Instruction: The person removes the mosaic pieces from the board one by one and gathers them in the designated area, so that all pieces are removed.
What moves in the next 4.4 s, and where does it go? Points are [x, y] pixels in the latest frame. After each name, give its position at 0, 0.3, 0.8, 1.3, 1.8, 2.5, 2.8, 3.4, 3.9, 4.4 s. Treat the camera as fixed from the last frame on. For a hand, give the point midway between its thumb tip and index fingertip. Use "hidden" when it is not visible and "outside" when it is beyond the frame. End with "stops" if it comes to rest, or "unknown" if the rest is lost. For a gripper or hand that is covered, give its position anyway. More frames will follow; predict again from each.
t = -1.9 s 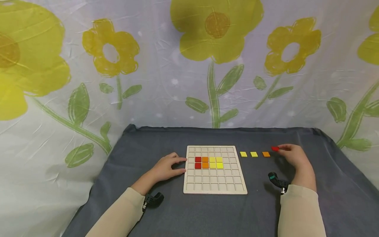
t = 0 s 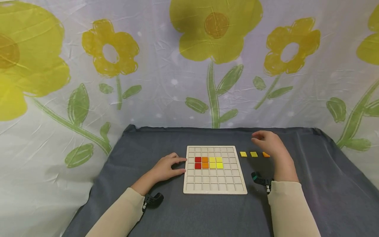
yellow square mosaic tile: [219, 159] [219, 159] [219, 159] [219, 159] [219, 160] [219, 159] [218, 157] [222, 150] [229, 144] [236, 141]
right hand: [246, 137] [235, 140] [223, 146] [215, 157] [214, 159] [214, 158] [213, 158] [217, 150] [225, 144] [232, 141]

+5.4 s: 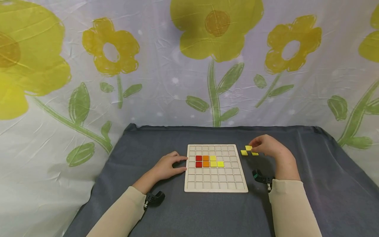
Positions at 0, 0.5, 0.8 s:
yellow square mosaic tile: [249, 147] [247, 157] [246, 160]
right hand: [244, 148] [244, 158] [243, 160]

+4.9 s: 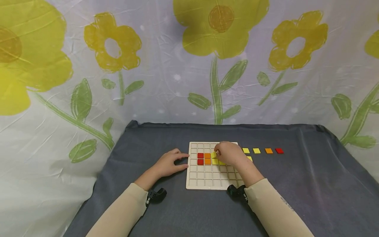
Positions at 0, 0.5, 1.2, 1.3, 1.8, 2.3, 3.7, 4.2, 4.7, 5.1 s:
yellow square mosaic tile: [214, 155] [215, 152] [224, 140] [226, 140] [236, 136] [247, 135] [259, 157] stops
right hand: [210, 154] [212, 152] [222, 141] [224, 140] [233, 136] [243, 135] [256, 156] [257, 155] [254, 144] [245, 141]

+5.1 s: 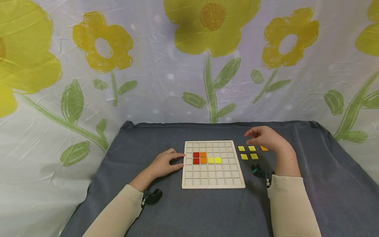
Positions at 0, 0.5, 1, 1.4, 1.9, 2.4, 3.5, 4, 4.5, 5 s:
orange square mosaic tile: [203, 155] [203, 155] [203, 155] [203, 155] [203, 155] [203, 155] [202, 151] [210, 140] [222, 133] [233, 130]
right hand: [240, 139] [226, 139] [212, 144] [204, 149] [200, 156] [200, 157] [199, 151] [208, 140] [220, 133] [230, 130]

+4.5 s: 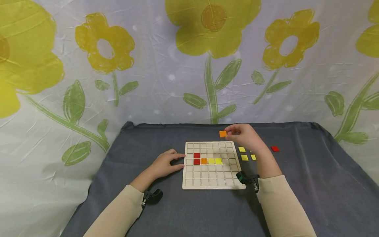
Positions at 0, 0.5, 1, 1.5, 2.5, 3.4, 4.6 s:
orange square mosaic tile: [223, 134] [233, 131] [244, 132] [257, 136] [267, 153] [266, 157] [266, 157]
right hand: [220, 133] [230, 131] [241, 131] [253, 136] [263, 153] [263, 150] [243, 129]

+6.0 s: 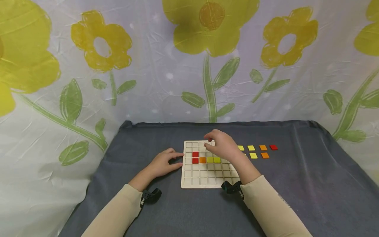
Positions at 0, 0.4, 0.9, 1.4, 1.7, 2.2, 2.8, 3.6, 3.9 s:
red square mosaic tile: [195, 154] [195, 154] [195, 154] [195, 154] [195, 154] [194, 153] [195, 151] [207, 135] [218, 130]
right hand: [199, 142] [193, 150] [194, 156] [194, 154] [194, 153] [192, 152] [192, 151] [205, 134] [217, 129]

